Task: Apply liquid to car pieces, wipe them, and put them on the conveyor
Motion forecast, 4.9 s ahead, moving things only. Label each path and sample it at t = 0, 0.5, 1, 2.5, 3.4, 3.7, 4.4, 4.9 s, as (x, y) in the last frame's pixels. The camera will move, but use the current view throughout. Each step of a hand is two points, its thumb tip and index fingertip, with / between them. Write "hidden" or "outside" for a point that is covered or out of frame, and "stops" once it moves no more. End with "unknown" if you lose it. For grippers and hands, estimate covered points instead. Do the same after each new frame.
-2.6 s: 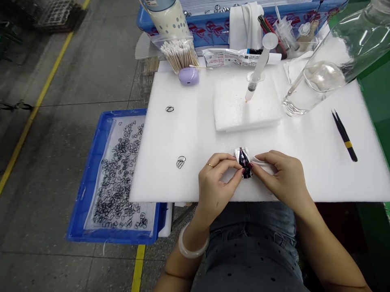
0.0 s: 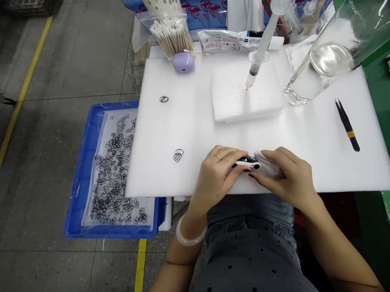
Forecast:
black and white toy car: outside outside outside outside (238, 163) (248, 175) (250, 168) (249, 169)
white wiping cloth: (267, 165) (259, 170) (263, 169) (291, 145) stops
clear plastic syringe: (263, 47) (263, 47) (263, 47) (263, 47) (264, 59) (295, 45) (331, 149) (326, 154)
left hand: (250, 165)/(252, 155) (248, 168)/(251, 158) (247, 171)/(245, 160) (231, 159)/(233, 153) (233, 179)/(248, 160) (248, 183)/(254, 160) (246, 175)/(250, 160) (248, 175)/(250, 161)
right hand: (255, 170)/(257, 155) (258, 174)/(251, 170) (259, 173)/(252, 168) outside (252, 89)/(256, 81) (265, 72)/(262, 87) unknown

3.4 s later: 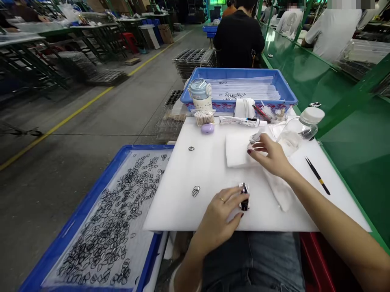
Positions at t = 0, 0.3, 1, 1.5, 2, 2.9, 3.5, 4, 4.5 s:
black and white toy car: (244, 197) (251, 208) (252, 202) (251, 203) (252, 203) (253, 207) (248, 202) stops
white wiping cloth: (280, 188) (280, 188) (280, 188) (280, 188) (280, 188) (280, 188) (279, 188) (295, 183) (289, 193)
clear plastic syringe: (256, 140) (268, 141) (287, 185) (284, 187) (286, 188) (263, 154) (253, 139) stops
small black window trim: (196, 191) (196, 191) (196, 191) (196, 191) (196, 191) (196, 191) (196, 191) (196, 191) (208, 194)
left hand: (239, 213)/(250, 196) (251, 219)/(254, 197) (249, 209)/(251, 197) (251, 210)/(251, 197) (251, 209)/(251, 197) (251, 215)/(253, 199) (248, 215)/(252, 203) (192, 192)/(195, 185) (207, 183)/(215, 182)
right hand: (250, 151)/(252, 147) (257, 148)/(256, 152) (319, 172)/(285, 202) (312, 170)/(284, 202) (317, 169)/(288, 203) unknown

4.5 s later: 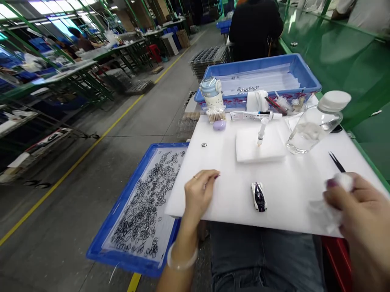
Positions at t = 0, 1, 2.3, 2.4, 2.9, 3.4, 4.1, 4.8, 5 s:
white wiping cloth: (305, 190) (280, 218) (269, 206) (271, 203) (279, 207) (290, 198) (277, 200) (286, 199) (274, 205)
small black window trim: (218, 187) (251, 199) (246, 201) (247, 200) (249, 200) (253, 198) hidden hidden hidden
left hand: (216, 175)/(224, 175) (251, 200)/(256, 197) (249, 201)/(247, 197) (249, 201)/(247, 197) (252, 201)/(249, 198) (254, 202)/(254, 195) (257, 200)/(258, 192) (262, 213)/(268, 188) (266, 210)/(267, 189)

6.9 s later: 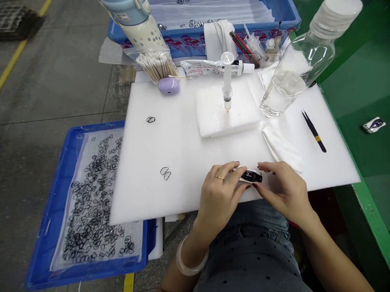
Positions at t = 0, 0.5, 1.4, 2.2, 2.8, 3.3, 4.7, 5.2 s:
black and white toy car: (250, 176) (250, 173) (262, 165) (380, 170) (380, 170) (380, 170) (380, 170) hidden
black and white toy car: (374, 125) (374, 125) (374, 125) outside (235, 163) (242, 176) (242, 172) (242, 173)
clear plastic syringe: (227, 82) (227, 82) (227, 82) (227, 82) (227, 82) (278, 112) (293, 159) (297, 162)
left hand: (247, 179)/(247, 167) (242, 172)/(246, 163) (241, 180)/(246, 167) (240, 182)/(245, 171) (239, 195)/(246, 177) (246, 182)/(242, 163) (247, 176)/(243, 166) (247, 175)/(243, 165)
right hand: (258, 180)/(260, 166) (257, 177)/(255, 168) (272, 164)/(257, 152) outside (240, 118)/(240, 96) (242, 130)/(239, 129) (294, 156)/(285, 181) (282, 161)/(284, 182)

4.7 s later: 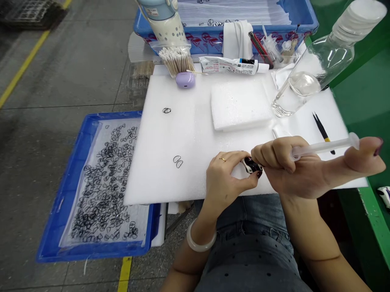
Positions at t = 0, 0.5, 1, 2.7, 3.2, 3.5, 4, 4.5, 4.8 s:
white wiping cloth: (279, 132) (279, 132) (279, 132) outside outside (353, 103) (340, 110) outside (343, 20)
clear plastic syringe: (308, 150) (312, 153) (370, 116) (257, 97) stops
clear bottle with white cap: (318, 67) (318, 67) (318, 67) (318, 67) (338, 85) (384, 71) (364, 80) (339, 86) (308, 67)
small black window trim: (179, 164) (179, 164) (179, 164) hidden hidden (209, 166) (210, 167) (230, 175) (235, 173)
left hand: (256, 170)/(253, 160) (255, 169)/(253, 159) (256, 175)/(253, 160) (178, 166)/(190, 169) (208, 164)/(216, 165) (206, 165)/(213, 166) (207, 166)/(213, 170) (238, 178)/(231, 172) (238, 170)/(236, 165)
right hand: (315, 141)/(297, 171) (302, 146)/(297, 172) (331, 50)/(295, 135) outside outside outside (362, 92)/(373, 78) outside (340, 12)/outside

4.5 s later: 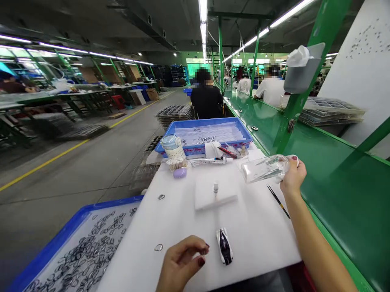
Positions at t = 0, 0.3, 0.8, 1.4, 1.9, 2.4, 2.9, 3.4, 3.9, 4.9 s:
white wiping cloth: (294, 161) (246, 151) (275, 179) (206, 247) (244, 235) (238, 239) (236, 240) (236, 241) (240, 243) (251, 214)
clear bottle with white cap: (267, 169) (239, 168) (236, 167) stops
small black window trim: (202, 255) (198, 253) (191, 248) (184, 248) (200, 248) hidden hidden hidden hidden hidden
left hand: (205, 254)/(204, 251) (204, 245)/(207, 242) (200, 246)/(206, 241) (199, 249)/(201, 245) (209, 254)/(210, 245) (226, 251)/(226, 244) (221, 249)/(222, 240) (220, 251)/(222, 242) (227, 251)/(227, 235) (219, 246)/(226, 234)
right hand: (294, 155)/(291, 157) (240, 152)/(245, 147) (284, 160)/(286, 166) (206, 251)/(203, 252) (241, 235)/(236, 236) (232, 239)/(233, 239) (231, 242)/(231, 244) (230, 243)/(233, 245) (242, 247)/(235, 240) (231, 252)/(229, 245)

